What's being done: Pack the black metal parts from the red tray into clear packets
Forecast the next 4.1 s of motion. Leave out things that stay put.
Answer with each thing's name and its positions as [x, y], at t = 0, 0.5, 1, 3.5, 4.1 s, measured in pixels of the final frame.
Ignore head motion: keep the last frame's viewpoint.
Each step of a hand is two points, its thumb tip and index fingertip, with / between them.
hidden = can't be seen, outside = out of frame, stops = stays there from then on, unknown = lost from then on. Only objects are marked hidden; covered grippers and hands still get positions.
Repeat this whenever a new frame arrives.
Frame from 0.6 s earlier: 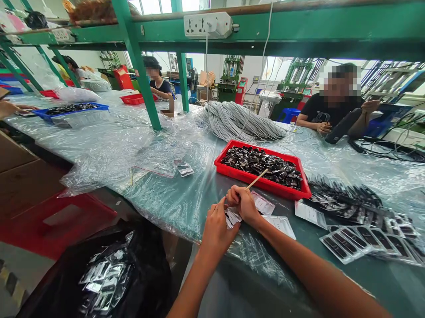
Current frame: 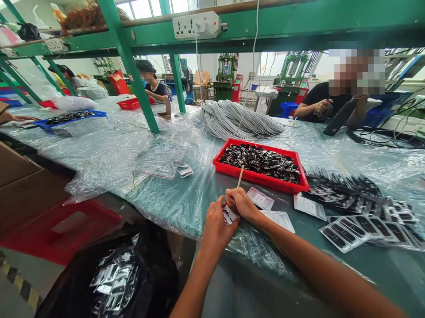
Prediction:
thin wooden stick: [239, 184] [227, 192] [233, 198] stops
clear packet with white card: [230, 215] [214, 207] [247, 154] [246, 168] [242, 156]
left hand: [234, 218]/[226, 197] [223, 209]/[210, 192] [249, 146]/[243, 147] [250, 157]/[247, 155] [237, 152]/[233, 152]
right hand: [226, 191]/[236, 203] [241, 197]/[235, 200] [254, 157]/[247, 146] [246, 161]/[249, 169] [259, 151]/[261, 143]

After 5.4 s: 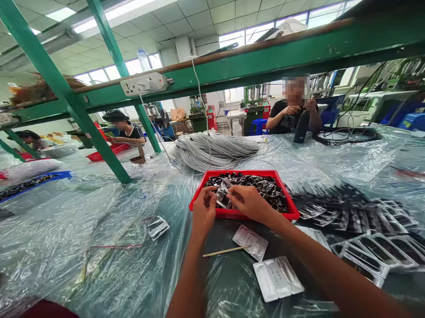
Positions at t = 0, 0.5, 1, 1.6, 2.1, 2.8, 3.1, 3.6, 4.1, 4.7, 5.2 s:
thin wooden stick: [227, 251] [217, 252] [262, 178] [234, 204] [230, 216] [228, 216] [229, 221] [223, 230] [234, 218] [227, 223] [233, 244]
clear packet with white card: [222, 193] [164, 207] stops
clear packet with white card: [250, 242] [250, 242] [250, 242] [234, 256] [229, 259] [231, 268] [228, 269] [228, 271] [232, 270] [228, 273] [218, 225]
left hand: [216, 194]/[215, 189] [170, 197]/[164, 192] [232, 233]/[239, 228] [238, 270]/[225, 241] [239, 264]/[224, 240] [237, 281]/[222, 255] [235, 275]/[220, 247] [236, 274]/[220, 252] [238, 280]/[219, 246] [234, 278]/[219, 251] [224, 226]/[212, 212]
right hand: [228, 194]/[228, 198] [231, 247]/[230, 238] [253, 184]/[255, 189] [222, 214]/[226, 229] [217, 227]/[222, 245] [215, 230]/[223, 243] [214, 236]/[221, 251] [215, 255]/[224, 264] [218, 231]/[225, 245] [217, 249]/[228, 259] [225, 213]/[221, 221]

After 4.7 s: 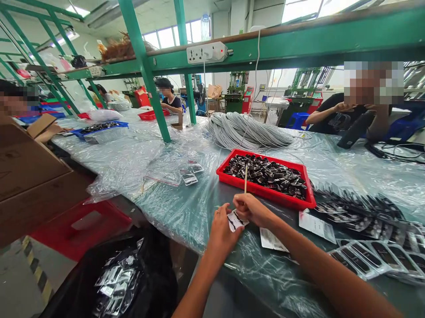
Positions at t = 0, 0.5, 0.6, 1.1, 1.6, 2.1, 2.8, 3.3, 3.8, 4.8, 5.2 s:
thin wooden stick: [246, 186] [244, 205] [244, 205] [244, 205] [244, 205] [244, 205] [244, 205] [244, 205] [244, 205] [238, 196] [266, 184]
clear packet with white card: [236, 220] [237, 186] [247, 182] [245, 169] [243, 171] [250, 170] [247, 172] [254, 164] [249, 165] [206, 168] [206, 168]
clear packet with white card: [273, 239] [273, 239] [273, 239] [273, 239] [273, 239] [273, 239] [273, 239] [273, 239] [273, 239] [273, 239] [262, 224]
left hand: [239, 226]/[232, 205] [243, 187]/[235, 176] [245, 170]/[244, 168] [247, 164]/[243, 163] [241, 163]/[239, 162] [248, 164]/[245, 161] [247, 165]/[242, 165] [249, 164]/[247, 165] [248, 163]/[242, 161] [235, 200]/[237, 200] [258, 234]/[254, 216]
right hand: [233, 200]/[240, 209] [246, 178]/[241, 185] [254, 171]/[249, 174] [249, 169]/[245, 166] [267, 159]/[268, 156] [256, 162]/[251, 165] [257, 167]/[254, 171] [255, 161]/[255, 168] [251, 165]/[261, 168] [244, 200]/[241, 200] [259, 170]/[256, 190]

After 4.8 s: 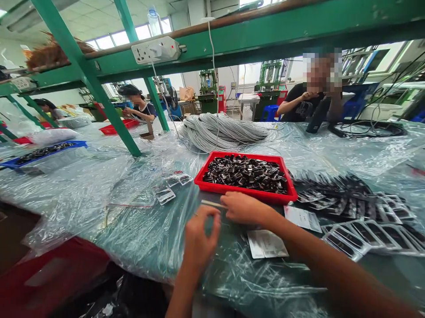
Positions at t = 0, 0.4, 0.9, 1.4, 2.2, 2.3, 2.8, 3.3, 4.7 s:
thin wooden stick: [222, 207] [245, 195] [234, 203] [232, 207] [239, 197] [240, 197] [227, 202] [243, 192] [224, 208]
clear packet with white card: [267, 244] [251, 233] [226, 236] [228, 233] [226, 233] [227, 234] [223, 238] [227, 233] [218, 187]
left hand: [217, 215]/[220, 214] [249, 245]/[242, 225] [232, 240]/[225, 228] [229, 239]/[212, 213] [228, 241]/[220, 223] [229, 242]/[223, 229] [229, 236]/[221, 229] [229, 239]/[219, 232] [213, 183]/[209, 181]
right hand: [229, 209]/[226, 210] [233, 178]/[235, 200] [218, 202]/[223, 220] [216, 205]/[221, 223] [223, 201]/[230, 215] [223, 197]/[228, 212] [211, 206]/[219, 223] [226, 195]/[232, 209] [225, 188]/[218, 181]

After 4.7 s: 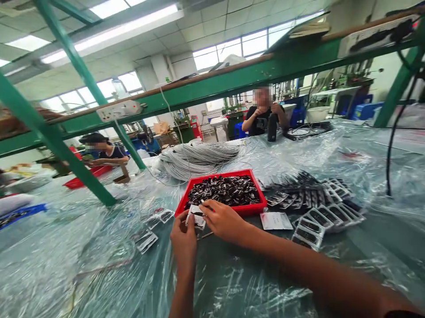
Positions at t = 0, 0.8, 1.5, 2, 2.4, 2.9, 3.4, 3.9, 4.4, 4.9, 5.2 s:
clear packet with white card: [197, 217] [209, 211] [202, 204] [205, 207] [199, 202] [201, 196] [199, 205] [166, 209] [166, 204] [159, 216] [159, 216]
clear packet with white card: [305, 242] [305, 242] [305, 242] [305, 242] [305, 242] [305, 242] [305, 242] [305, 242] [305, 242] [290, 239] [237, 240]
left hand: [192, 215]/[189, 213] [210, 203]/[210, 199] [205, 201]/[203, 196] [208, 201]/[207, 197] [199, 202]/[198, 200] [204, 198]/[208, 199] [206, 202]/[200, 199] [169, 207]/[166, 207] [174, 204]/[167, 201] [204, 243]/[205, 241] [187, 269]/[190, 273]
right hand: [203, 217]/[196, 211] [211, 205]/[221, 212] [209, 204]/[203, 199] [212, 200]/[209, 200] [219, 187]/[217, 185] [216, 198]/[206, 195] [205, 205]/[209, 202] [222, 186]/[218, 185] [290, 234]/[274, 216] [288, 256]/[276, 226] [243, 226]/[231, 224]

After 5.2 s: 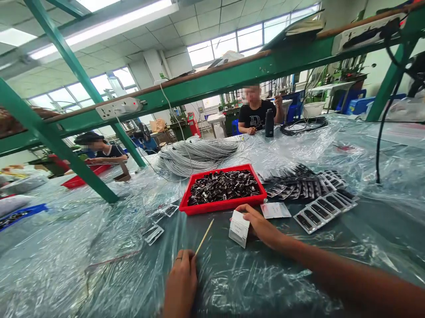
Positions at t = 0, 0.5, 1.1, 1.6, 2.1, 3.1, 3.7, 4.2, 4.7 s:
thin wooden stick: [203, 239] [247, 226] [230, 200] [226, 211] [232, 208] [237, 199] [229, 208] [220, 212] [225, 220]
clear packet with white card: [239, 228] [234, 239] [231, 238] [230, 235] [225, 239] [228, 237] [227, 238] [206, 238] [209, 191]
left hand: [193, 256]/[197, 260] [238, 251]/[241, 254] [236, 252]/[230, 235] [236, 249]/[225, 232] [234, 249]/[228, 234] [237, 246]/[227, 235] [235, 241]/[228, 236] [215, 241]/[204, 234] [205, 184]/[206, 188]
right hand: [244, 215]/[234, 214] [240, 238]/[228, 239] [223, 203]/[222, 217] [217, 216]/[225, 233] [222, 214]/[234, 224] [225, 204]/[235, 215] [220, 218]/[232, 227] [224, 219]/[223, 225] [226, 197]/[226, 202]

